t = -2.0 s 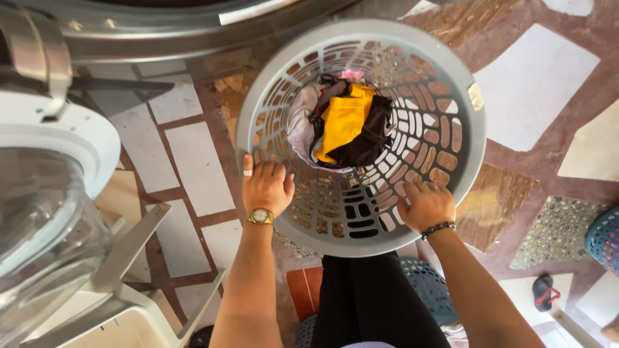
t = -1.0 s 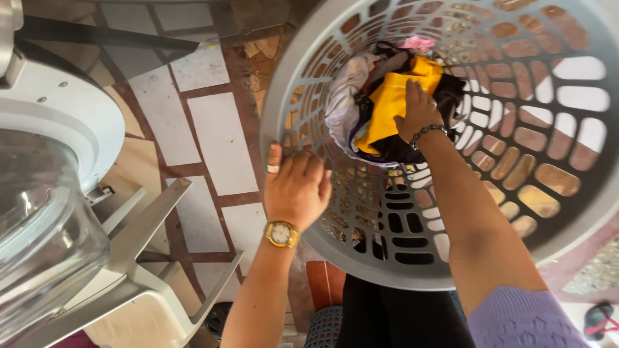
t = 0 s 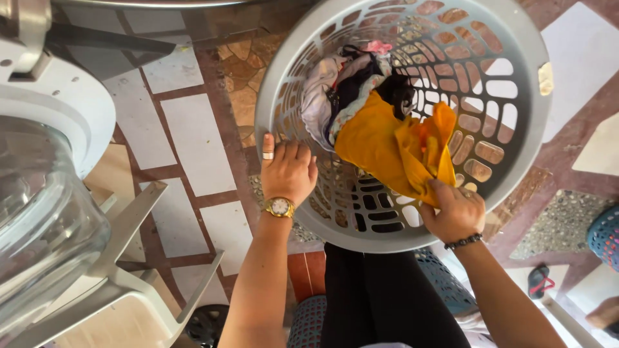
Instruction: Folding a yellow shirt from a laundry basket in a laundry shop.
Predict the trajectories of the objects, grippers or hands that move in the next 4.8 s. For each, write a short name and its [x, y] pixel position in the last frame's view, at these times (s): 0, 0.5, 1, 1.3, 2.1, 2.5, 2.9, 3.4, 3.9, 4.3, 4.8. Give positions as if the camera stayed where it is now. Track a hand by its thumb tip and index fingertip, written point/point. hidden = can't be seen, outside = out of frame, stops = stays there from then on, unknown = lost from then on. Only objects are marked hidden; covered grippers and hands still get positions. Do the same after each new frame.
yellow printed shirt: [397, 150] [414, 154] [422, 165] [396, 194] [435, 240] outside outside outside outside outside outside
left hand: [312, 155]/[301, 148] [312, 161]/[303, 158] [364, 195]/[353, 196] [350, 232]/[340, 232] [360, 197]/[361, 199] [435, 206]/[412, 189] [476, 271]/[475, 239] [429, 246]/[423, 230] [277, 178]/[284, 173] [324, 173]/[326, 180] [399, 228]/[398, 228]
right hand: [427, 200]/[432, 181] [433, 199]/[432, 175] [388, 221]/[382, 220] [367, 267]/[352, 257] [398, 228]/[413, 217] [446, 240]/[468, 235] [487, 210]/[489, 217] [501, 222]/[517, 218] outside [583, 228]/[597, 216] [421, 221]/[412, 221]

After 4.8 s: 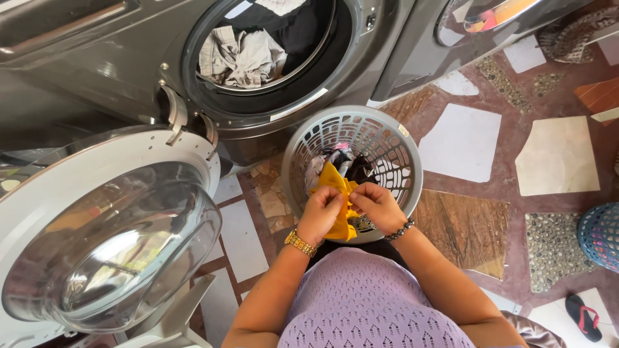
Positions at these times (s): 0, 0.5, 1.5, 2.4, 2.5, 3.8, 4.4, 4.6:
yellow printed shirt: [339, 201] [331, 195] [338, 194] [338, 188] [355, 180] [353, 186] [382, 185] [365, 182]
left hand: [343, 199]/[343, 199] [355, 202]/[348, 205] [262, 166]/[268, 172] [304, 181]/[293, 167] [351, 206]/[342, 179] [263, 175]/[268, 175] [358, 184]/[359, 172] [348, 168]/[353, 158]
right hand: [354, 195]/[352, 198] [348, 212]/[351, 207] [425, 216]/[423, 215] [382, 190]/[373, 176] [383, 192]/[373, 184] [448, 169]/[452, 161] [418, 162]/[415, 141] [396, 191]/[396, 182]

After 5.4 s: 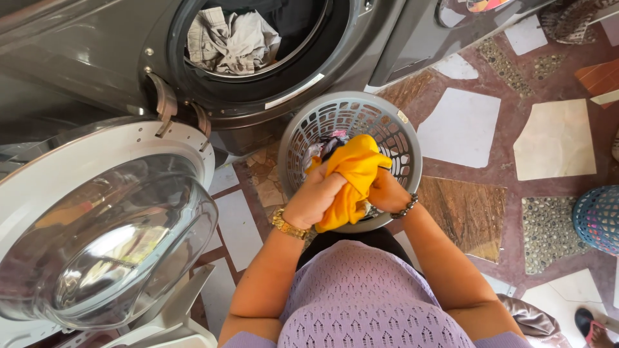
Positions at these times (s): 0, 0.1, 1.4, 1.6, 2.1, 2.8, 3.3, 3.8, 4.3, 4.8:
yellow printed shirt: [352, 178] [347, 177] [374, 175] [355, 184] [354, 163] [356, 182] [346, 190] [331, 173] [336, 167] [345, 171]
left hand: [350, 179]/[356, 172] [338, 168]/[342, 164] [363, 195]/[364, 198] [346, 178]/[359, 173] [315, 161]/[315, 153] [346, 196]/[334, 204] [337, 210]/[335, 225] [278, 175]/[297, 147] [249, 175]/[249, 167] [235, 173]/[231, 165]
right hand: [354, 184]/[349, 180] [364, 179]/[354, 176] [411, 146]/[402, 148] [392, 186]/[387, 177] [404, 163]/[403, 159] [371, 197]/[373, 181] [377, 199]/[382, 166] [404, 195]/[410, 172] [482, 160]/[479, 156] [493, 151]/[491, 149]

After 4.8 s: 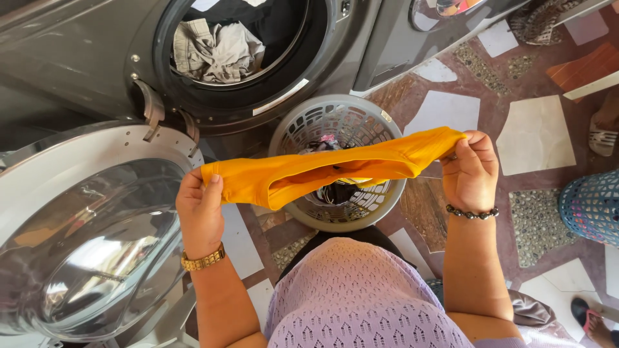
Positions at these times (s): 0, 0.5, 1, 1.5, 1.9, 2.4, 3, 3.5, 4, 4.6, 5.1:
yellow printed shirt: [327, 169] [325, 155] [321, 184] [334, 193] [286, 180] [310, 169] [327, 183] [355, 189] [347, 194] [339, 196] [356, 189]
left hand: [216, 177]/[212, 170] [279, 181]/[266, 145] [328, 206]/[330, 188] [346, 214]/[327, 165] [283, 172]/[278, 164] [334, 205]/[317, 183] [308, 180]/[302, 178] [329, 183]/[334, 186] [344, 189]/[344, 186] [310, 188]/[309, 187] [295, 196]/[339, 190]
right hand: [467, 142]/[465, 140] [408, 151]/[407, 151] [330, 215]/[331, 157] [334, 211]/[329, 187] [319, 224]/[317, 174] [331, 187]/[329, 157] [360, 190]/[350, 195] [360, 182]/[353, 175] [362, 186]/[361, 187] [370, 166]/[363, 173] [371, 168]/[352, 160]

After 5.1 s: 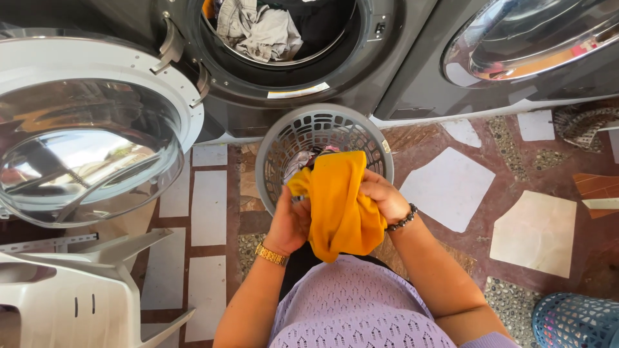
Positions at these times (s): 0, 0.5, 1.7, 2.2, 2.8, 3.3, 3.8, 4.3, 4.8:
yellow printed shirt: [339, 203] [333, 192] [335, 190] [336, 165] [338, 195] [336, 197] [350, 200] [343, 153] [326, 175]
left hand: [280, 186]/[324, 198] [328, 222]/[328, 201] [324, 176]/[320, 168] [347, 185]/[342, 169] [308, 184]/[329, 181] [339, 209]/[334, 193] [304, 187]/[311, 170] [291, 132]/[299, 117] [273, 188]/[278, 193]
right hand: [361, 190]/[348, 175] [388, 199]/[358, 184] [360, 189]/[359, 187] [365, 173]/[361, 167] [364, 223]/[355, 209] [356, 203]/[350, 181] [392, 191]/[385, 194] [415, 132]/[409, 122] [399, 197]/[392, 193]

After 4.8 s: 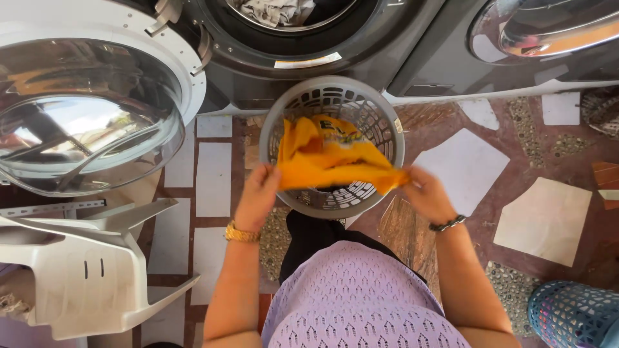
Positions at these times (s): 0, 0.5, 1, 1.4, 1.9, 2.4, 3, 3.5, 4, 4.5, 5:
yellow printed shirt: [331, 158] [332, 178] [332, 172] [308, 175] [283, 140] [293, 154] [304, 144] [290, 161] [294, 155] [297, 174] [309, 175]
left hand: [275, 169]/[279, 174] [289, 209]/[287, 203] [345, 216]/[338, 174] [321, 189]/[319, 164] [290, 172]/[289, 152] [284, 180]/[285, 174] [283, 170]/[283, 148] [267, 137]/[276, 144] [283, 157]/[291, 179] [283, 152]/[287, 172] [313, 182]/[293, 191]
right hand: [407, 185]/[401, 180] [389, 214]/[386, 202] [352, 208]/[351, 182] [310, 190]/[311, 161] [303, 183]/[303, 165] [286, 189]/[287, 180] [312, 180]/[308, 177] [284, 171]/[299, 166] [339, 153]/[329, 162] [298, 194]/[306, 184] [338, 170]/[329, 162]

